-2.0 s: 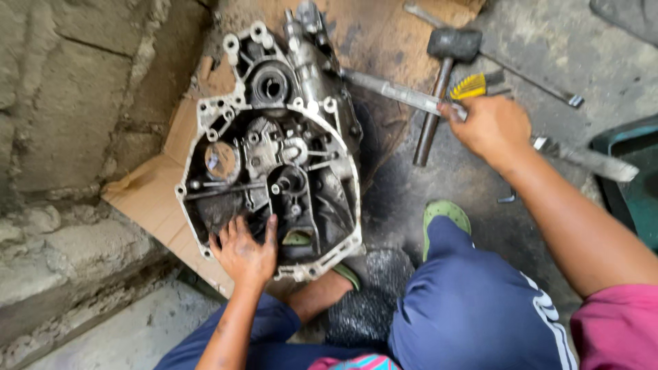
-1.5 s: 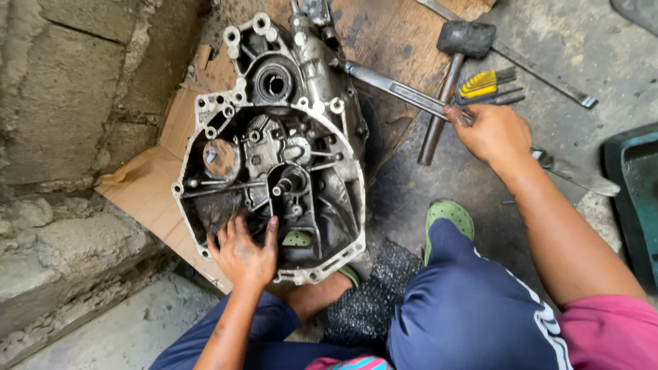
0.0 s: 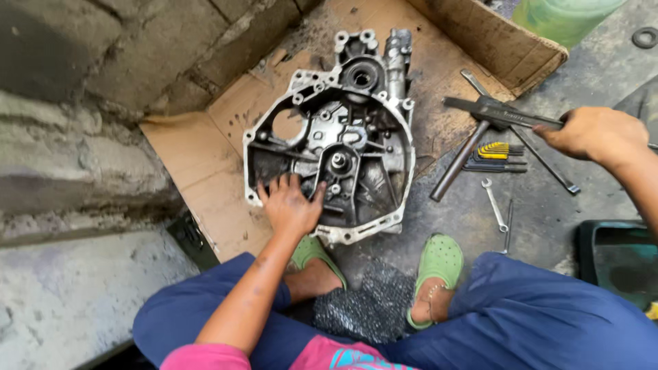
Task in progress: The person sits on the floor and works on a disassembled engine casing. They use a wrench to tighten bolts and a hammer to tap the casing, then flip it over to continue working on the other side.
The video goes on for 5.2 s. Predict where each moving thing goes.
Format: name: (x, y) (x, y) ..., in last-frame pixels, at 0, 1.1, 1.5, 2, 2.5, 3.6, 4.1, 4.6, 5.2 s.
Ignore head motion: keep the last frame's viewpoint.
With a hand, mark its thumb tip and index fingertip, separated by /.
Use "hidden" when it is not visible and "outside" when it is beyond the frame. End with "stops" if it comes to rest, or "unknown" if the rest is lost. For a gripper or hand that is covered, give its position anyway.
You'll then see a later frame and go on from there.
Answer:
aluminium engine casing: (331, 149) (336, 148) (343, 145) (345, 146) (348, 147) (302, 120) (324, 124) (348, 107) (352, 109)
wide grooved pry bar: (555, 125) hidden hidden hidden (404, 190) stops
left hand: (322, 185)/(295, 180) (332, 186)/(309, 176) (310, 112)/(284, 91) (327, 101)/(305, 112) (293, 128)/(283, 153) (277, 168)/(302, 165) (306, 175)/(329, 172) (311, 182)/(312, 193) (232, 104)/(246, 116)
right hand: (533, 131)/(567, 136) (401, 153)/(416, 128) (410, 168)/(413, 136) (416, 173)/(426, 137) (404, 117)/(394, 91) (364, 79)/(363, 22) (379, 74)/(378, 35) (414, 56)/(425, 37) (416, 58)/(427, 39)

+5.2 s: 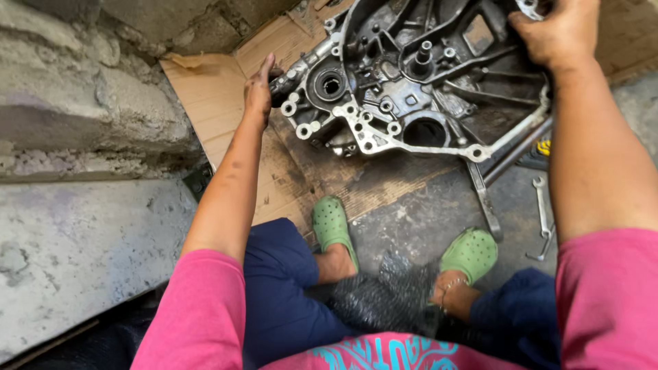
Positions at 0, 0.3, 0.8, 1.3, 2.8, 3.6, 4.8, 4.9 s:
aluminium engine casing: (416, 72) (417, 86) (402, 97) (400, 89) (385, 86) (381, 82) (375, 87) (375, 84)
wide grooved pry bar: (479, 185) (479, 185) (481, 170) (598, 203) (558, 260) (534, 236) (474, 207) (474, 204)
left hand: (273, 46)/(286, 63) (279, 53)/(287, 51) (272, 64)/(276, 67) (281, 80)/(279, 85) (273, 93)/(285, 106) (274, 96)/(285, 107) (276, 103)/(285, 104) (273, 101)/(282, 99)

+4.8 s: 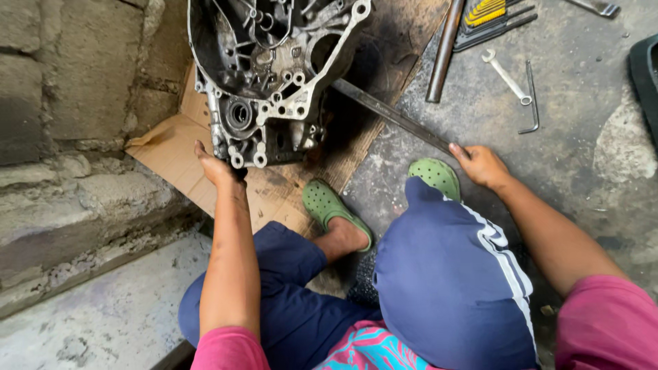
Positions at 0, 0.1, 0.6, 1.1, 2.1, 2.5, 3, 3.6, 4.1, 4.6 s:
aluminium engine casing: (272, 74) (271, 72) (270, 71) (277, 62) (280, 76) (278, 60) (271, 72) (256, 84) (260, 38) (262, 23)
wide grooved pry bar: (406, 124) (407, 122) (427, 122) (421, 127) (425, 132) (436, 125) (416, 130) (425, 137) (433, 133) (457, 118)
left hand: (193, 138)/(212, 134) (189, 139)/(206, 132) (191, 135)/(214, 129) (196, 137)/(226, 138) (194, 132)/(219, 132) (199, 132)/(217, 124) (197, 131)/(220, 124) (198, 129)/(227, 116) stops
right hand: (444, 142)/(459, 164) (440, 140)/(453, 159) (473, 144)/(490, 160) (474, 152)/(490, 165) (474, 157)/(491, 167) (493, 150)/(512, 160) (468, 153)/(484, 169) (478, 164)/(498, 168) (483, 161)/(493, 162) (493, 136)/(509, 128)

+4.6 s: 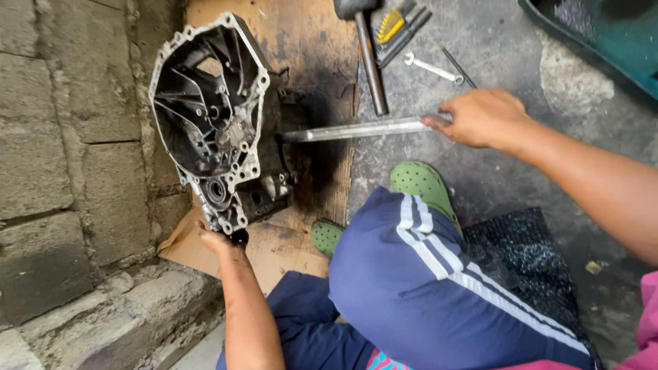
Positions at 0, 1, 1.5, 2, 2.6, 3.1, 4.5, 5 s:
aluminium engine casing: (219, 121) (229, 124) (222, 130) (221, 132) (221, 125) (222, 125) (233, 118) (246, 128)
wide grooved pry bar: (391, 126) (395, 112) (397, 104) (385, 98) (365, 107) (358, 122) (367, 118) (386, 123)
left hand: (195, 218)/(215, 199) (196, 219)/(216, 200) (195, 221)/(215, 200) (195, 220)/(215, 200) (193, 216)/(215, 196) (186, 206)/(209, 185) (189, 217)/(211, 207) (192, 218)/(212, 208)

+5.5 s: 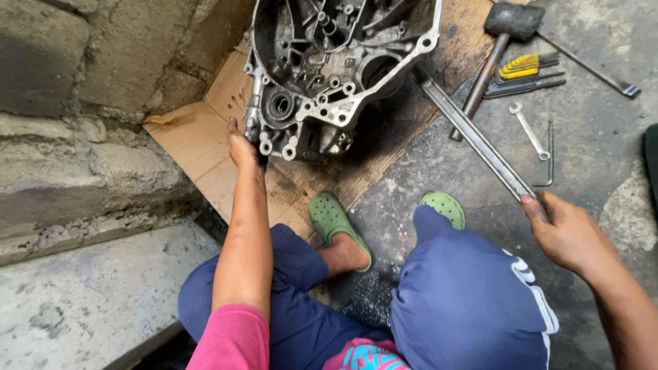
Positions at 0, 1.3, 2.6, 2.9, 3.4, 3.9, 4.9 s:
aluminium engine casing: (337, 64) (336, 63) (320, 63) (314, 60) (300, 53) (304, 51) (306, 68)
wide grooved pry bar: (483, 146) (517, 130) (502, 143) (485, 151) (534, 145) (488, 157) (465, 150)
left hand: (227, 114)/(248, 117) (228, 109)/(248, 113) (228, 111)/(253, 110) (227, 108)/(256, 105) (225, 103)/(254, 100) (224, 103)/(255, 96) (222, 103)/(252, 103)
right hand: (524, 200)/(534, 205) (562, 172)/(575, 181) (544, 187)/(555, 202) (518, 191)/(528, 203) (587, 180)/(601, 189) (540, 198)/(553, 199) (501, 181)/(511, 186)

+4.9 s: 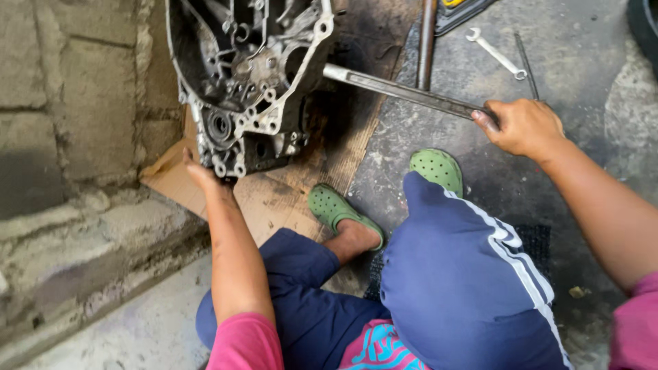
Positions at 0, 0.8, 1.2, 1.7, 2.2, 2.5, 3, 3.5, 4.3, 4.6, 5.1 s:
aluminium engine casing: (247, 77) (259, 55) (263, 68) (272, 64) (268, 56) (270, 68) (276, 61) (274, 76) (243, 63) (243, 72) (239, 61)
wide grooved pry bar: (427, 99) (417, 116) (399, 105) (364, 115) (463, 128) (448, 117) stops
thin pry bar with bent tip: outside outside outside outside outside outside outside outside (455, 111) (437, 105) (418, 107)
left hand: (181, 143)/(211, 131) (174, 134)/(199, 124) (176, 135)/(200, 127) (178, 136)/(201, 132) (180, 138)/(199, 132) (183, 150)/(204, 147) (183, 156)/(211, 151) (178, 148)/(211, 141) (192, 150)/(219, 130) stops
right hand: (473, 118)/(488, 119) (481, 134)/(507, 138) (496, 118)/(532, 113) (498, 106)/(547, 98) (552, 137)/(573, 129) (519, 2)/outside outside outside (485, 139)/(491, 128) (465, 122)/(471, 112) (447, 133)/(456, 132)

